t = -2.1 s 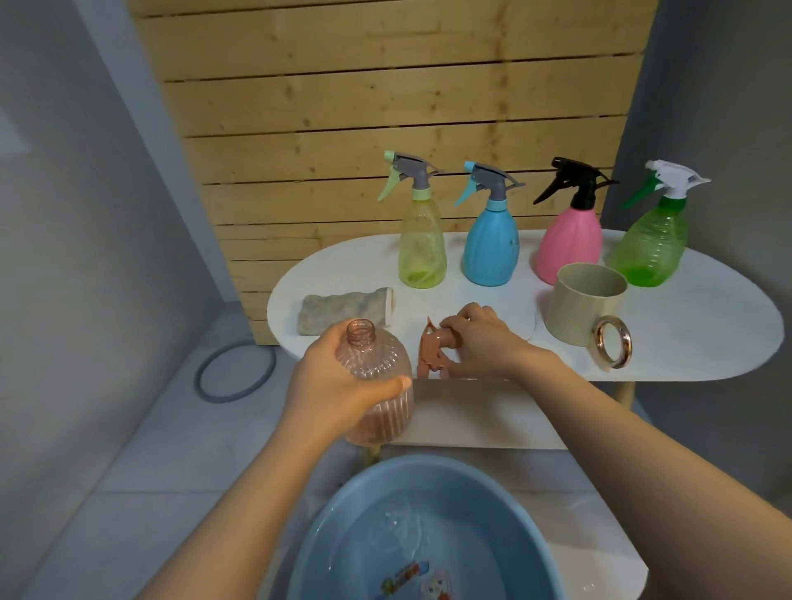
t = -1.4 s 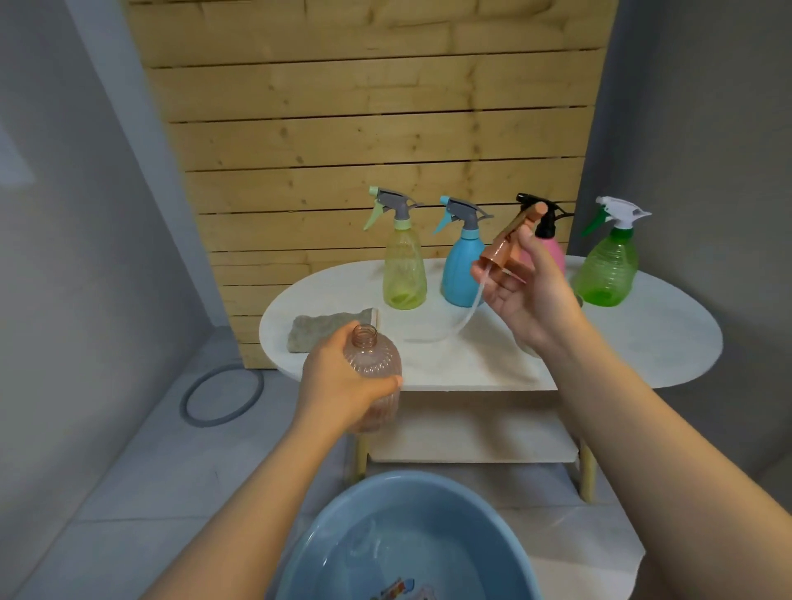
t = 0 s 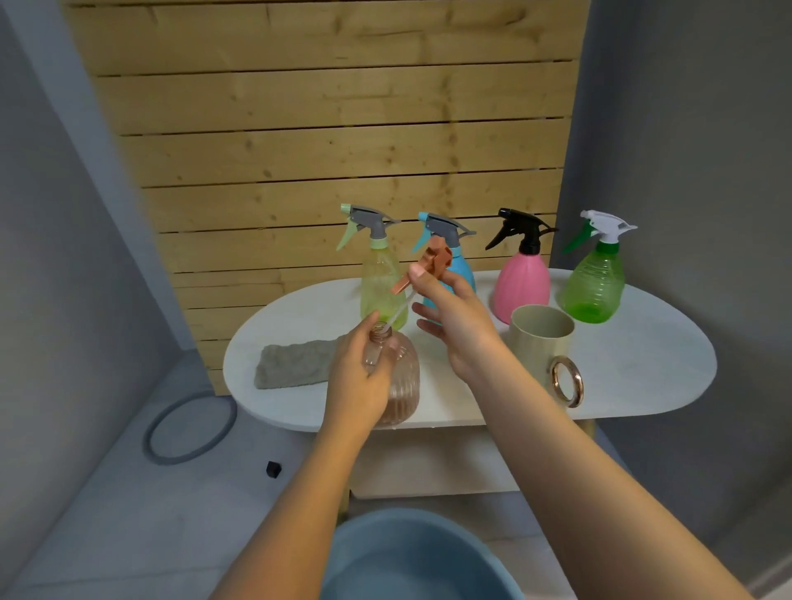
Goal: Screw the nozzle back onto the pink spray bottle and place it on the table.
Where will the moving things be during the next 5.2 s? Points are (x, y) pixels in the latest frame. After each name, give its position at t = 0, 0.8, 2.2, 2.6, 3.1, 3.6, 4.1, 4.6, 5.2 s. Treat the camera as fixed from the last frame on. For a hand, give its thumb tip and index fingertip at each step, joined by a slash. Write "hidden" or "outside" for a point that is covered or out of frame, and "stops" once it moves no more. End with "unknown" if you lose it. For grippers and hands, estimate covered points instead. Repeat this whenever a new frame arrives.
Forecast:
salmon pink spray nozzle: (428, 264) (371, 308) (367, 311) (372, 306) (370, 306) (373, 300) stops
left hand: (396, 335)/(381, 307) (379, 335)/(378, 317) (367, 330)/(375, 320) (372, 340)/(375, 317) (373, 342)/(366, 315) (370, 348)/(357, 317) stops
right hand: (411, 270)/(421, 270) (353, 333)/(375, 307) (391, 326)/(392, 325) (370, 337)/(377, 321) (372, 329)/(372, 317) (378, 322)/(369, 320) (361, 328)/(372, 317) (372, 327)/(371, 310) (370, 329)/(369, 317)

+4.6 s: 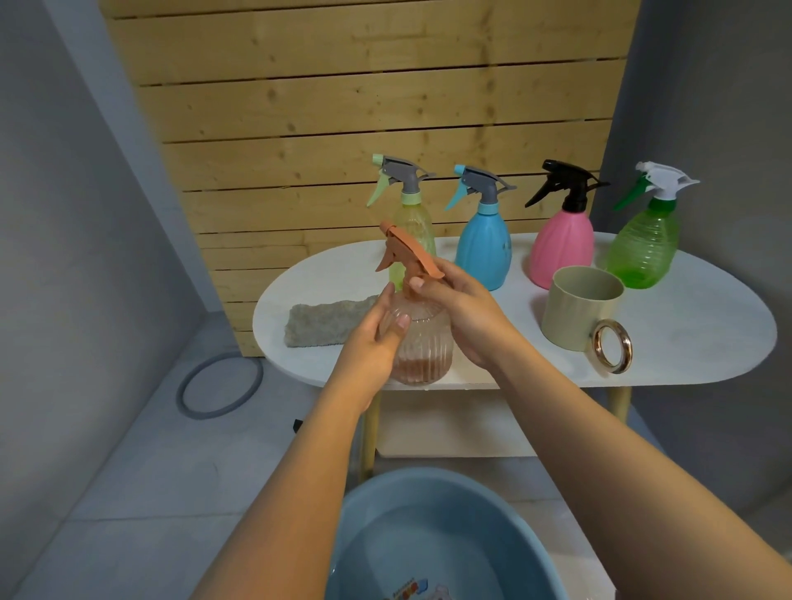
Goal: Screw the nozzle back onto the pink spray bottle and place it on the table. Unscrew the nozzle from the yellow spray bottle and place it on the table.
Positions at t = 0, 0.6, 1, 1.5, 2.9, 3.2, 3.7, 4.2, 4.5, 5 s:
clear pink ribbed bottle: (420, 340) (419, 341) (417, 342) (416, 341) (335, 266) stops
salmon pink spray nozzle: (410, 256) (412, 256) (412, 257) (413, 256) (315, 208) stops
translucent yellow bottle: (416, 230) (416, 230) (416, 230) (416, 230) (416, 230) (416, 230) (423, 249) (545, 456) (564, 496) (555, 432)
gray and light green spray nozzle: (401, 173) (401, 173) (401, 173) (401, 173) (401, 173) (401, 173) (398, 165) (406, 338) (409, 385) (439, 368)
left hand: (406, 308)/(390, 275) (404, 308)/(390, 276) (408, 321)/(394, 283) (428, 346)/(381, 286) (360, 256)/(313, 243) (360, 239)/(361, 220) (399, 224)/(398, 212) (397, 340)/(402, 296) (398, 370)/(397, 364) (410, 382)/(424, 340)
right hand: (407, 285)/(405, 268) (404, 287)/(403, 275) (407, 291)/(401, 273) (416, 291)/(413, 273) (361, 248)/(346, 246) (410, 250)/(416, 245) (406, 246)/(435, 215) (518, 440)/(466, 394) (531, 479)/(467, 438) (520, 453)/(489, 362)

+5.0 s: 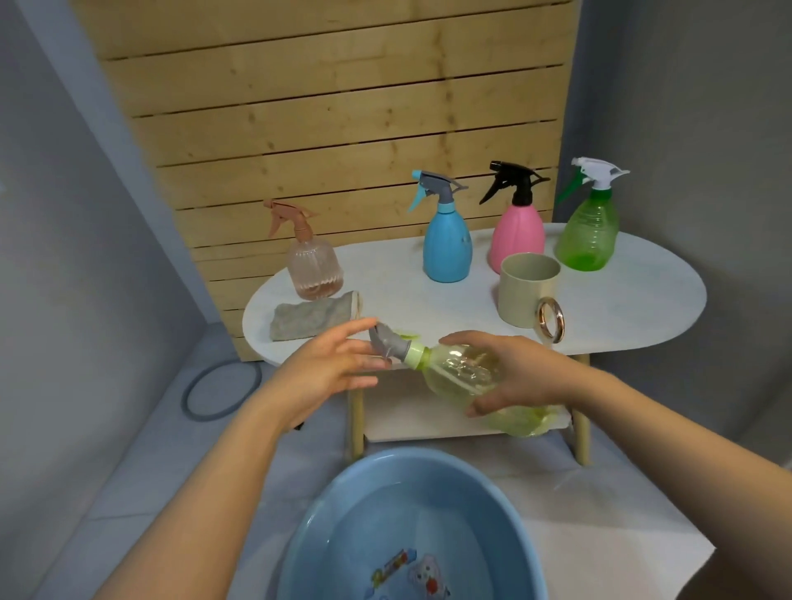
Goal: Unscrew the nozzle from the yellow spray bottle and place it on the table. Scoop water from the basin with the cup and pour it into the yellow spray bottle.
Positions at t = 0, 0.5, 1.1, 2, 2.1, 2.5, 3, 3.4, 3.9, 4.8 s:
translucent yellow bottle: (488, 388) (479, 386) (506, 390) (469, 377) (459, 368) (419, 369) (421, 351) (414, 355) (334, 481) (355, 583)
gray and light green spray nozzle: (394, 344) (385, 376) (301, 369) (391, 332) stops
beige cup with ring handle: (527, 289) (527, 289) (527, 289) (527, 289) (527, 289) (527, 289) (528, 289) (494, 297) (422, 422) (433, 516)
left hand: (368, 356)/(380, 321) (379, 348)/(369, 370) (289, 346)/(297, 357) (382, 323)/(381, 309) (410, 338)/(408, 320) (448, 378)/(412, 335) (443, 349)/(405, 325) (438, 349)/(404, 334) (365, 486)/(322, 446) (377, 571)/(334, 562)
right hand: (463, 410)/(438, 336) (464, 412)/(438, 334) (464, 393)/(476, 331) (439, 371)/(450, 319) (436, 359)/(442, 314) (449, 326)/(453, 314) (536, 302)/(541, 311) (538, 306)/(519, 320) (460, 407)/(464, 441) (444, 535)/(428, 525)

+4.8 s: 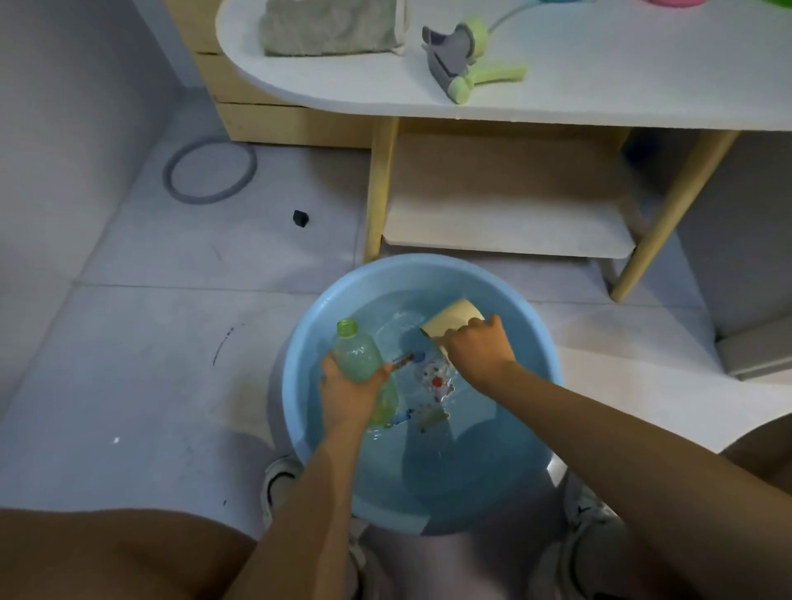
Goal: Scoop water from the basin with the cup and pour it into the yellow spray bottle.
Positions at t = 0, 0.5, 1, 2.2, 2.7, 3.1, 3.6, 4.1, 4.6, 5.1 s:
translucent yellow bottle: (365, 372) (359, 368) (365, 368) (398, 351) (399, 353) (401, 352) stops
beige cup with ring handle: (453, 325) (425, 360) (443, 329) (461, 307) (459, 305) (459, 303) (458, 298) (458, 296) (456, 295) (451, 289)
left hand: (390, 365)/(344, 352) (384, 360)/(333, 347) (392, 363)/(345, 343) (425, 360)/(383, 318) (425, 362)/(387, 321) (427, 362)/(389, 319) (428, 365)/(390, 321) (428, 365)/(395, 321) stops
right hand: (465, 343)/(446, 333) (435, 350)/(451, 370) (464, 322)/(485, 346) (476, 291)/(546, 298) (470, 290)/(537, 294) (467, 287)/(529, 296) (467, 284)/(524, 293) (463, 285)/(528, 290) (460, 283)/(511, 295) (459, 285)/(509, 299)

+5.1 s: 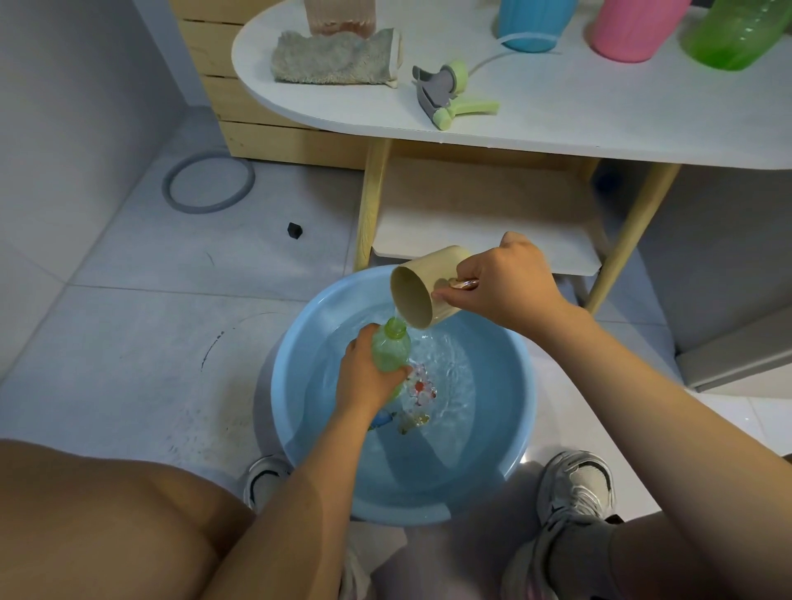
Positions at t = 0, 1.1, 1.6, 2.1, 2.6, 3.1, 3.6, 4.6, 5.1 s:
translucent yellow bottle: (390, 354) (391, 357) (392, 358) (375, 360) (354, 366) (350, 364) (379, 358) (389, 355) (389, 357)
beige cup with ring handle: (432, 286) (418, 279) (418, 280) (446, 330) (425, 366) (418, 350) (428, 319) (437, 308) (440, 304)
left hand: (413, 363)/(381, 326) (414, 364)/(379, 328) (414, 364)/(380, 328) (396, 366)/(361, 340) (379, 359)/(341, 334) (371, 358)/(335, 333) (403, 358)/(368, 325) (411, 357)/(380, 322) (409, 359)/(382, 326)
right hand: (440, 285)/(482, 296) (430, 283)/(463, 301) (430, 291)/(464, 306) (449, 315)/(468, 337) (429, 355)/(440, 372) (433, 338)/(451, 348) (456, 303)/(498, 311) (450, 291)/(501, 294) (451, 285)/(497, 295)

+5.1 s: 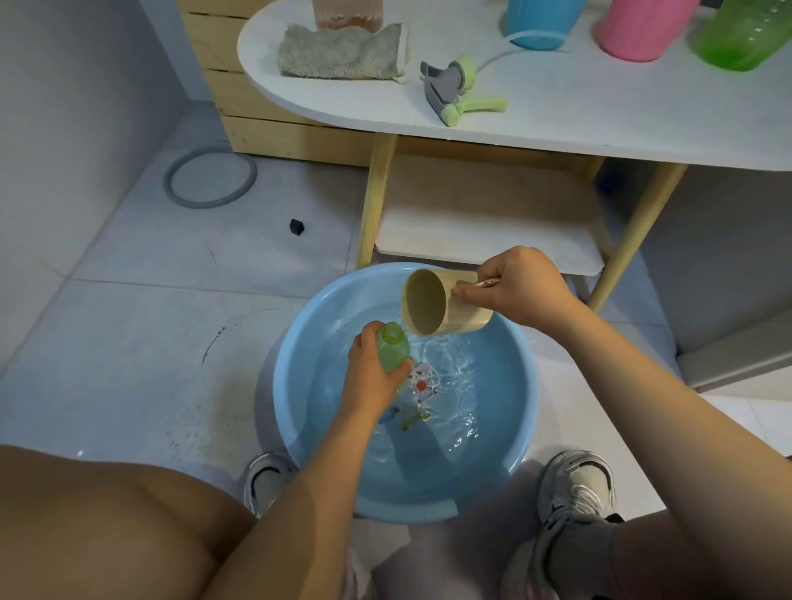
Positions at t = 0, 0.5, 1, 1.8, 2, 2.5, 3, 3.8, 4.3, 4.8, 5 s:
translucent yellow bottle: (392, 355) (393, 355) (397, 356) (398, 356) (398, 356) (390, 359) (368, 359) (372, 364) (399, 366) stops
beige cup with ring handle: (445, 302) (442, 297) (435, 294) (430, 284) (428, 284) (450, 299) (453, 348) (447, 331) (448, 313) (443, 307) (442, 306)
left hand: (413, 357)/(385, 323) (415, 355)/(386, 320) (417, 356)/(387, 321) (418, 354)/(389, 320) (418, 353)/(386, 318) (410, 358)/(379, 325) (390, 352)/(356, 328) (400, 355)/(365, 335) (427, 363)/(394, 337) stops
right hand: (457, 283)/(503, 294) (454, 279)/(502, 290) (444, 282)/(487, 294) (442, 282)/(482, 299) (438, 277)/(475, 299) (455, 302)/(483, 318) (455, 347)/(467, 364) (467, 319)/(502, 331) (465, 301)/(515, 305) (457, 296)/(508, 296) (454, 295)/(499, 302)

